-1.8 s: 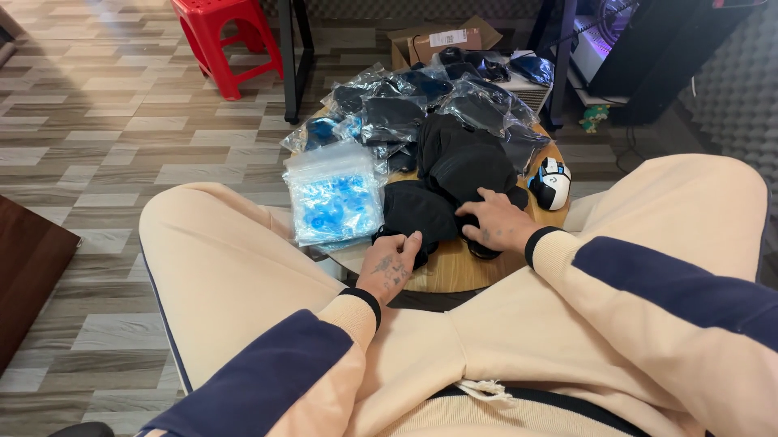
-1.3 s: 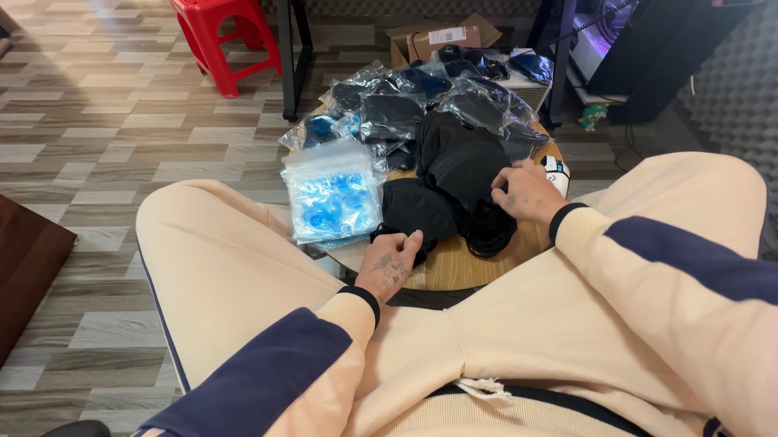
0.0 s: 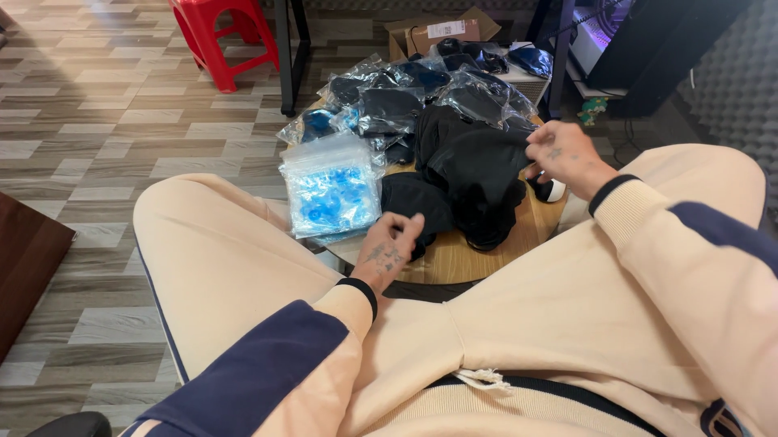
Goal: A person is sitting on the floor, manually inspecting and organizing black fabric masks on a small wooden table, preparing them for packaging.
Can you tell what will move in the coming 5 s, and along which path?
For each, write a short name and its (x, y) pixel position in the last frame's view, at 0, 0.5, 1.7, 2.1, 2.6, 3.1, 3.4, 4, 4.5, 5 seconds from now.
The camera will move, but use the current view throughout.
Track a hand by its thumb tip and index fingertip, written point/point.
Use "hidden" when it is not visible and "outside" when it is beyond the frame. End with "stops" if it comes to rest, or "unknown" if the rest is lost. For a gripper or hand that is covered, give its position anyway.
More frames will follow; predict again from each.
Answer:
black fabric mask: (489, 168) (432, 230) (421, 232) (418, 233) (418, 231) (417, 233) (416, 235) (406, 222) hidden hidden
black fabric mask: hidden (470, 163) (470, 163) (467, 163) (478, 174) (475, 178) (475, 175) (510, 161) (432, 226) (433, 233)
left hand: (417, 216)/(413, 231) (428, 216)/(405, 218) (408, 219)/(391, 227) (406, 219)/(393, 227) (412, 214)/(397, 224) (406, 216)/(391, 220) (407, 217)/(389, 222) (394, 202)/(376, 215) (400, 190)/(398, 205) (408, 197)/(403, 208)
right hand: (529, 151)/(527, 144) (465, 219)/(460, 217) (486, 184)/(483, 178) (493, 170)/(496, 167) (515, 158)/(519, 146) (492, 171)/(512, 152) (497, 190)/(508, 167) (539, 148)/(536, 142) (458, 208)/(455, 199) (452, 210)/(445, 210)

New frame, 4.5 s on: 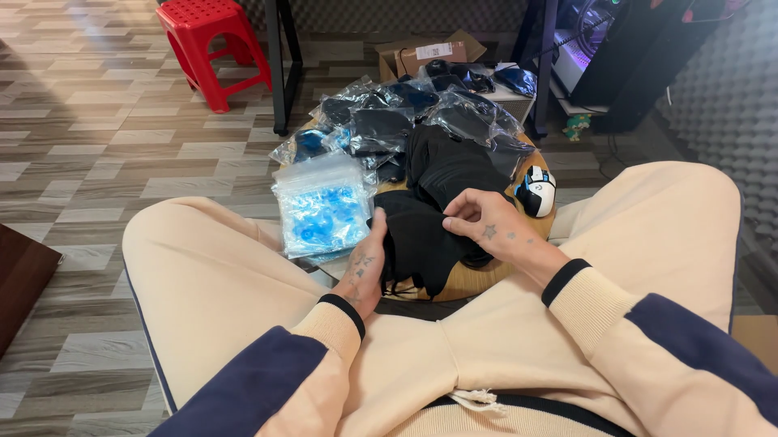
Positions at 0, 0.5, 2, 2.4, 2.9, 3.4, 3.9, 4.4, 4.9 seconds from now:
black fabric mask: (422, 243) (423, 249) (404, 239) (402, 239) (404, 239) (404, 240) hidden hidden hidden
black fabric mask: (462, 177) (462, 177) (462, 177) (462, 177) (466, 191) (478, 192) (432, 237) (418, 242) (419, 246)
left hand: (389, 209)/(388, 222) (397, 215)/(393, 225) (391, 225)/(376, 234) (388, 222)/(374, 233) (390, 221)/(375, 232) (391, 223)/(375, 235) (395, 220)/(379, 230) (384, 201)/(404, 221) (390, 201)/(394, 206)
right hand: (446, 224)/(444, 215) (441, 226)/(434, 226) (477, 205)/(473, 200) (476, 212)/(472, 209) (496, 198)/(493, 189) (513, 176)/(508, 169) (465, 213)/(451, 215) (447, 226)/(449, 221) (443, 216)/(436, 225)

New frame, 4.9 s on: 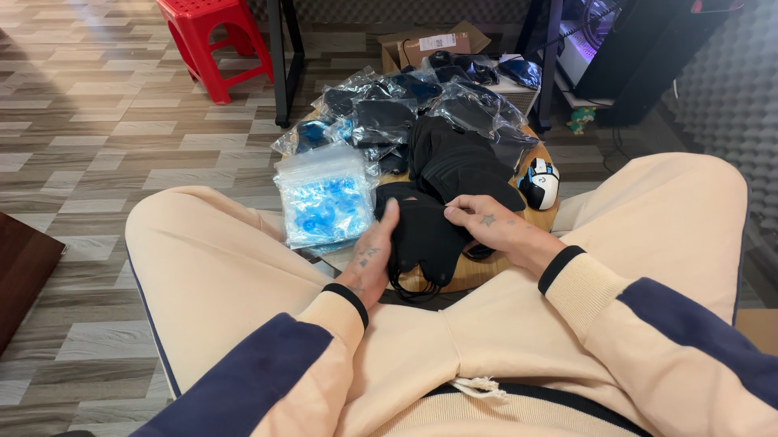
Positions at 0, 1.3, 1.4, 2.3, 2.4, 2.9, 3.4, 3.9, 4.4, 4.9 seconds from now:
black fabric mask: (425, 237) (410, 231) (410, 231) (410, 231) (409, 230) hidden hidden hidden hidden hidden
black fabric mask: (468, 174) (468, 174) (468, 174) (472, 180) (477, 185) (435, 230) (423, 227) (425, 232) stops
left hand: (396, 192)/(400, 198) (398, 215)/(379, 227) (398, 214)/(378, 227) (399, 213)/(380, 226) (396, 213)/(380, 225) (397, 208)/(389, 214) (396, 189)/(396, 218) (388, 195)/(387, 211) (382, 189)/(404, 184) (412, 213)/(392, 226)
right hand: (449, 208)/(441, 217) (471, 201)/(466, 199) (476, 203)/(471, 201) (511, 184)/(509, 173) (512, 179)/(510, 165) (459, 207)/(449, 204) (448, 209)/(449, 206) (448, 213)/(442, 224) stops

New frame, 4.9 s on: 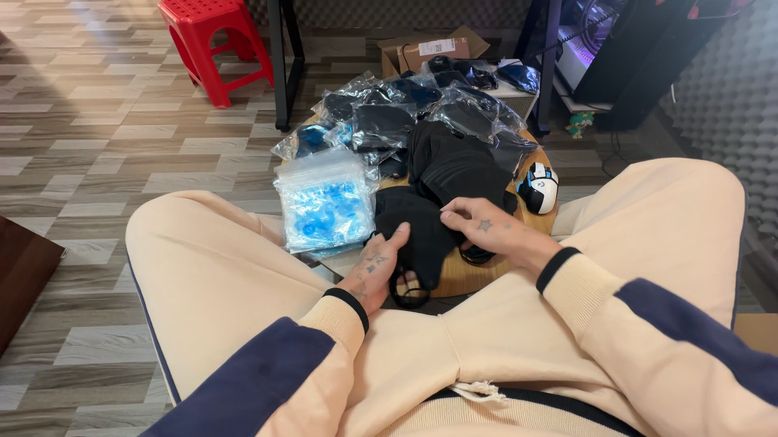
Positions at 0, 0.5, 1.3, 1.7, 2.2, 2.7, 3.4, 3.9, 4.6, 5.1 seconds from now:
black fabric mask: (419, 238) (409, 231) (406, 228) hidden hidden hidden hidden hidden hidden hidden
black fabric mask: (464, 176) (464, 176) (473, 183) (438, 227) (423, 232) (421, 235) (423, 233) (410, 229) (409, 228) (399, 226)
black fabric mask: hidden hidden hidden hidden hidden (462, 174) (462, 174) (462, 174) (465, 180) (481, 195)
left hand: (411, 217)/(392, 229) (388, 218)/(380, 230) (398, 211)/(378, 223) (393, 212)/(381, 222) (388, 204)/(406, 223) (402, 192)/(396, 207) (382, 191)/(405, 193) (389, 208)/(379, 220) (389, 210)/(380, 217) (369, 213)/(369, 215)
right hand: (448, 213)/(442, 222) (481, 193)/(475, 190) (513, 167)/(507, 157) (472, 202)/(464, 196) (450, 214)/(453, 210) (448, 215)/(442, 223) (446, 211)/(439, 223) (471, 193)/(471, 193) (498, 180)/(498, 174) (521, 183)/(516, 176)

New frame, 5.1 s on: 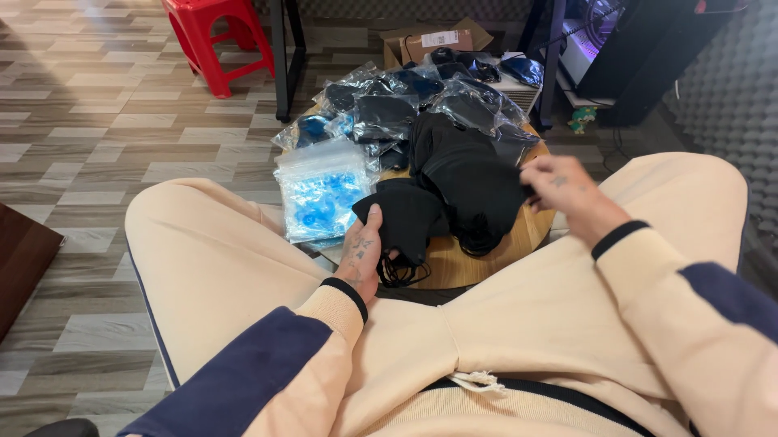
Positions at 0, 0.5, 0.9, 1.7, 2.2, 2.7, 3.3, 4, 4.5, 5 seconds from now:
black fabric mask: (484, 188) (420, 224) (421, 226) (425, 229) (426, 237) (408, 222) (409, 225) (408, 227) hidden hidden
black fabric mask: hidden hidden (461, 167) (461, 167) (461, 167) (461, 167) (461, 167) (468, 174) (424, 225) (425, 228)
left hand: (370, 205)/(369, 207) (404, 213)/(395, 205) (367, 176)/(382, 202) (380, 186)/(409, 183) (414, 206)/(398, 223) (390, 203)/(371, 220) (396, 205)/(380, 219) (395, 203)/(377, 219) (398, 201)/(378, 212) (409, 198)/(404, 207)
right hand: (523, 177)/(518, 170) (456, 211)/(451, 208) (460, 221)/(455, 224) (454, 214)/(439, 227) (451, 210)/(444, 221) (477, 186)/(474, 181) (473, 194)/(472, 190) (511, 157)/(509, 152) (462, 204)/(458, 202) (461, 215)/(463, 214)

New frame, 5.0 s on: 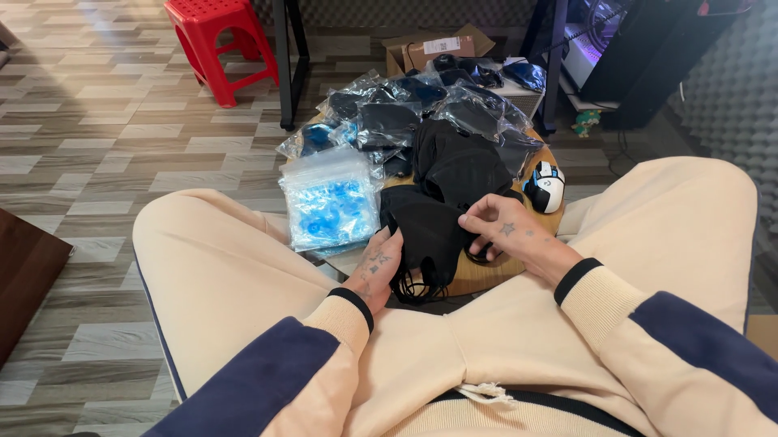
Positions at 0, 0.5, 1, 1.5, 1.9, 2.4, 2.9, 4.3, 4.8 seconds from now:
black fabric mask: (468, 170) (468, 170) (468, 170) (468, 170) (468, 170) (468, 170) (464, 177) (429, 236) (428, 239)
left hand: (412, 207)/(407, 215) (413, 201)/(397, 216) (387, 193)/(416, 189) (418, 209)/(399, 225) (402, 211)/(386, 224) (403, 213)/(387, 224) (403, 213)/(387, 224) (403, 200)/(405, 218) (411, 203)/(391, 217)
right hand: (464, 222)/(466, 221) (458, 220)/(458, 224) (455, 219)/(451, 239) (457, 213)/(454, 224) (482, 202)/(480, 196) (482, 196)/(480, 191) (494, 184)/(498, 175) (468, 224)/(466, 218) (463, 220)/(462, 236)

